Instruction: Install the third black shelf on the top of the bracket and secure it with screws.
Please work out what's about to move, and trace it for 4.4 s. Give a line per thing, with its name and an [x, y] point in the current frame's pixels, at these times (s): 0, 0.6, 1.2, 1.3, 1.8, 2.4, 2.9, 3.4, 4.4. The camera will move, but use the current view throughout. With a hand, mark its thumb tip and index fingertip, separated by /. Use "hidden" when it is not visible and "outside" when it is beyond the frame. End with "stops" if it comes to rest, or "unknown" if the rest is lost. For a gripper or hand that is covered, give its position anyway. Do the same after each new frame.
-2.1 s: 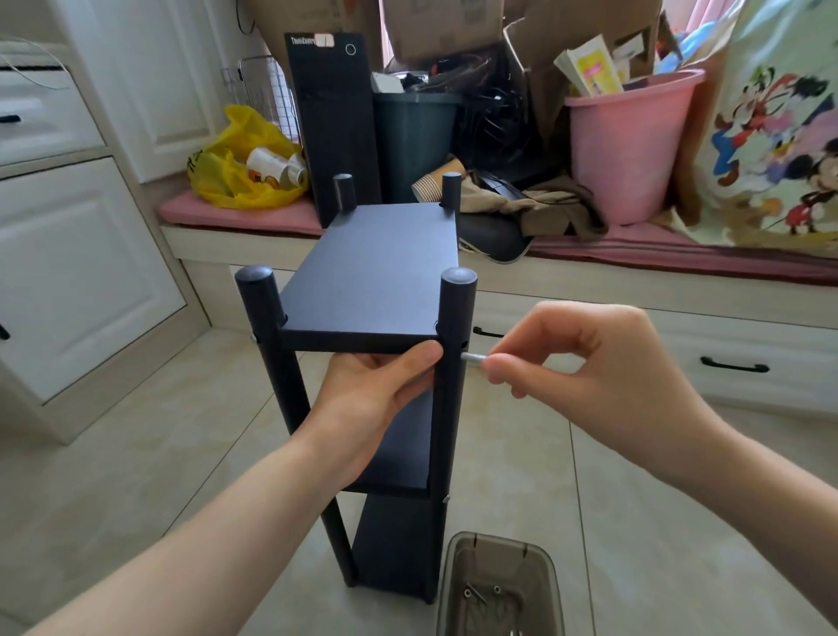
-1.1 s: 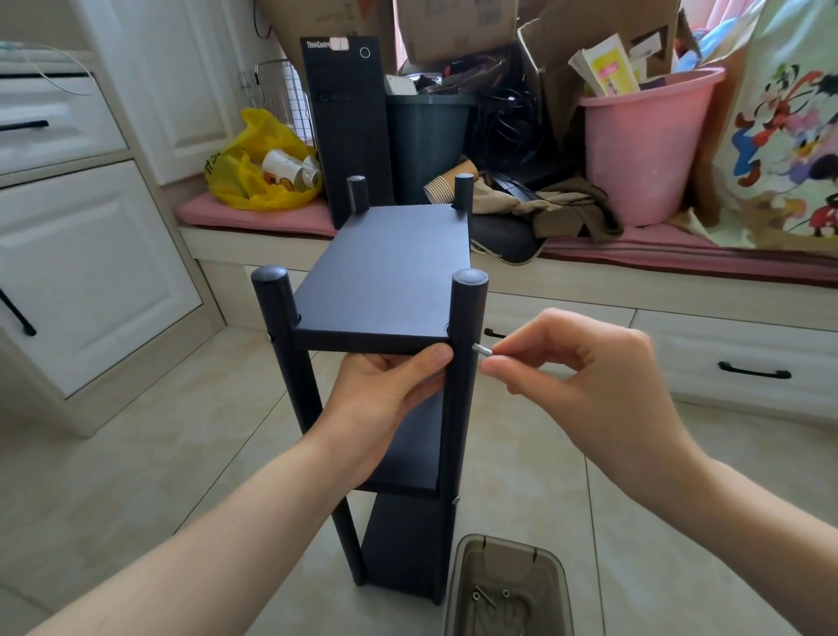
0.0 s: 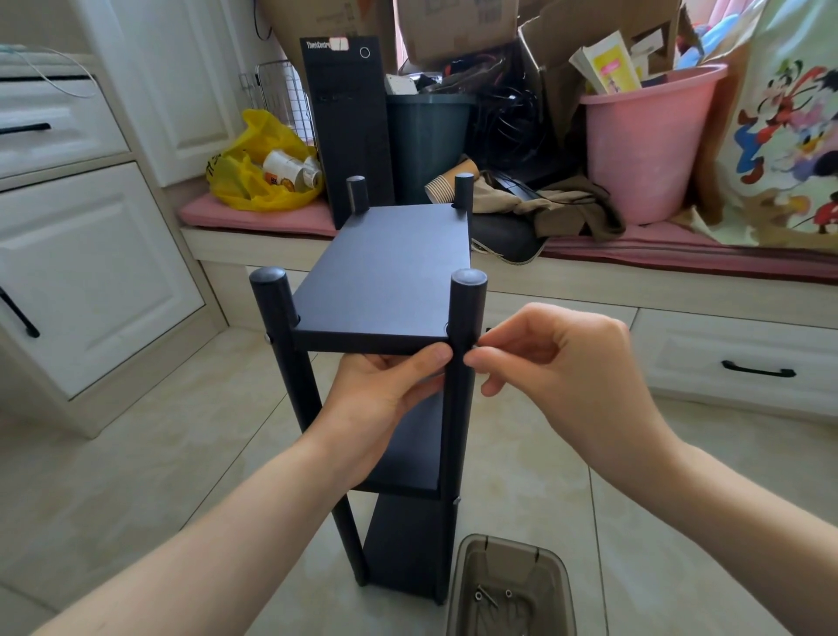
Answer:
right hand: [468, 359]/[481, 353] [467, 364]/[482, 355] [480, 374]/[477, 358] [482, 371]/[481, 360] [481, 367]/[478, 356] stops

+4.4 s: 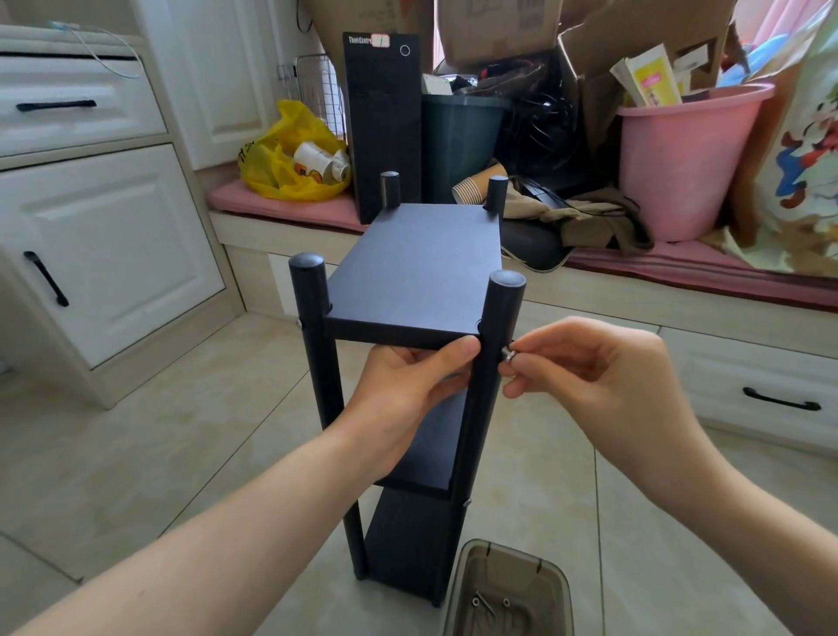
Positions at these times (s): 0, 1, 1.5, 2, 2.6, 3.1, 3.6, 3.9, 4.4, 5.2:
black three-tier shelf rack: [414, 376] [415, 377] [417, 378] [419, 378] [419, 376] [420, 374] [422, 375] [421, 367] [439, 363] [437, 362]
left hand: [470, 343]/[481, 333] [481, 351]/[484, 345] [513, 348]/[465, 306] [511, 345]/[478, 313] [503, 340]/[471, 300] [502, 338]/[467, 301] [503, 335]/[467, 297] [502, 334]/[473, 299] [504, 336]/[476, 307] [502, 336]/[475, 306]
right hand: [512, 364]/[514, 355] [505, 351]/[502, 295] [497, 350]/[491, 309] [508, 298]/[483, 316] [486, 315]/[463, 327] [521, 381]/[508, 389] [496, 605]/[505, 622] [490, 617]/[480, 616] [479, 608]/[477, 606] [491, 617]/[482, 593]

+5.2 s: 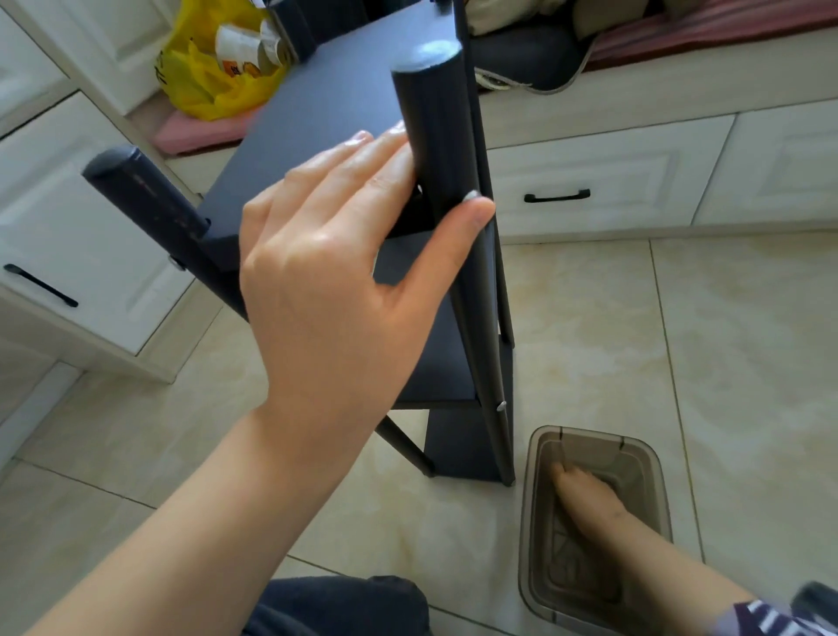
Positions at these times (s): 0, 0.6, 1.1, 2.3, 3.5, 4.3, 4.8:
black three-tier shelf rack: [380, 260] [354, 296] [322, 283] [342, 352] [391, 367] [405, 366] [411, 367]
small silver nut: hidden hidden [434, 277] [292, 370] [384, 414] [395, 432] [375, 442]
left hand: [460, 186]/[418, 152] [463, 190]/[410, 145] [379, 175]/[354, 142] [229, 424]/[236, 409] [340, 486]/[317, 438] [353, 495]/[349, 435] [355, 493]/[352, 450]
right hand: [565, 487]/[552, 467] [530, 413]/[545, 422] [462, 248]/[425, 289] [302, 355]/[300, 375] [379, 404]/[384, 422] [383, 418]/[395, 436] [365, 434]/[363, 444]

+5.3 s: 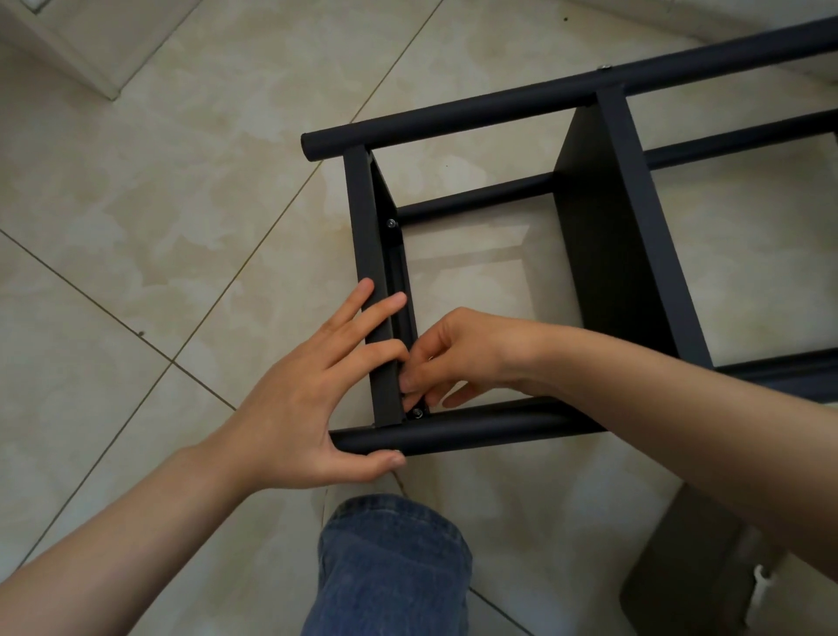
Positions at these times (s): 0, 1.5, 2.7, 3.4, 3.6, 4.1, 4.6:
right hand: [394, 384]/[394, 393] [404, 416]/[400, 424] [400, 416]/[406, 426] [399, 420]/[406, 428] [404, 417]/[412, 425] [400, 421]/[412, 427] [406, 417]/[414, 425]

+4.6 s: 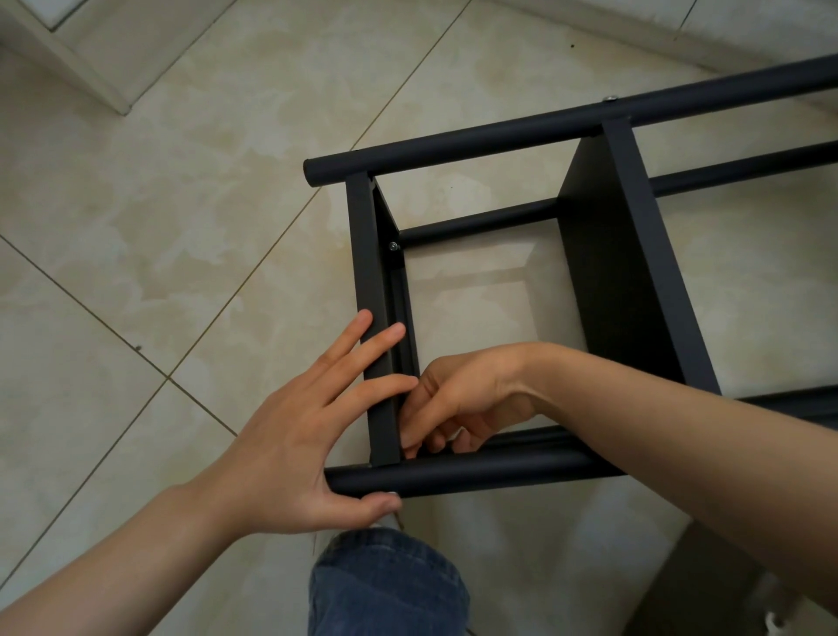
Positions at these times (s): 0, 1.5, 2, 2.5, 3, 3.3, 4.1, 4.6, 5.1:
black three-tier shelf rack: [628, 278] [629, 279] [627, 279] [629, 279] [623, 281] [624, 284] [721, 247] hidden hidden
left hand: [407, 495]/[422, 377] [407, 497]/[423, 378] [408, 498]/[422, 383] [409, 495]/[424, 377] [408, 518]/[331, 353] [394, 471]/[393, 391] [407, 424]/[332, 316] unknown
right hand: [402, 448]/[410, 457] [397, 450]/[412, 456] [398, 452]/[410, 459] [397, 451]/[413, 461] [433, 452]/[417, 456] [448, 482]/[417, 453] [562, 435]/[454, 359] unknown

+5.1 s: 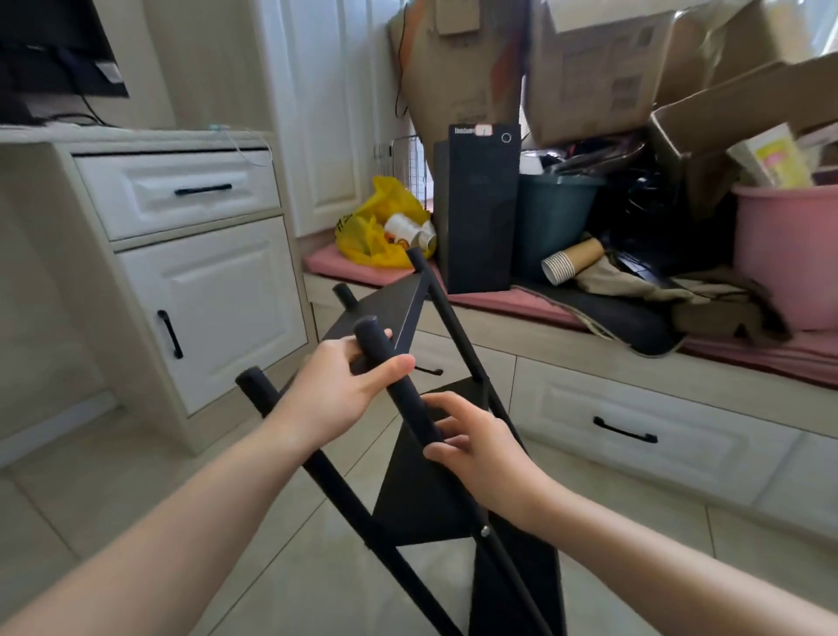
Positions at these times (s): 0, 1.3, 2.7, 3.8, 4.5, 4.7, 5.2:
black three-tier shelf rack: [426, 459] [462, 508] [480, 518] [511, 532] [512, 549] [513, 552] [509, 557]
left hand: [414, 354]/[396, 337] [421, 452]/[418, 396] [333, 398]/[336, 347] [596, 429]/[609, 443] [592, 447]/[614, 463] [593, 457]/[617, 476] [595, 451]/[621, 471]
right hand: [427, 446]/[413, 396] [554, 413]/[570, 407] [620, 483]/[626, 455] [607, 536]/[610, 503] [616, 514]/[606, 545] [615, 521]/[606, 535] [621, 532]/[612, 533]

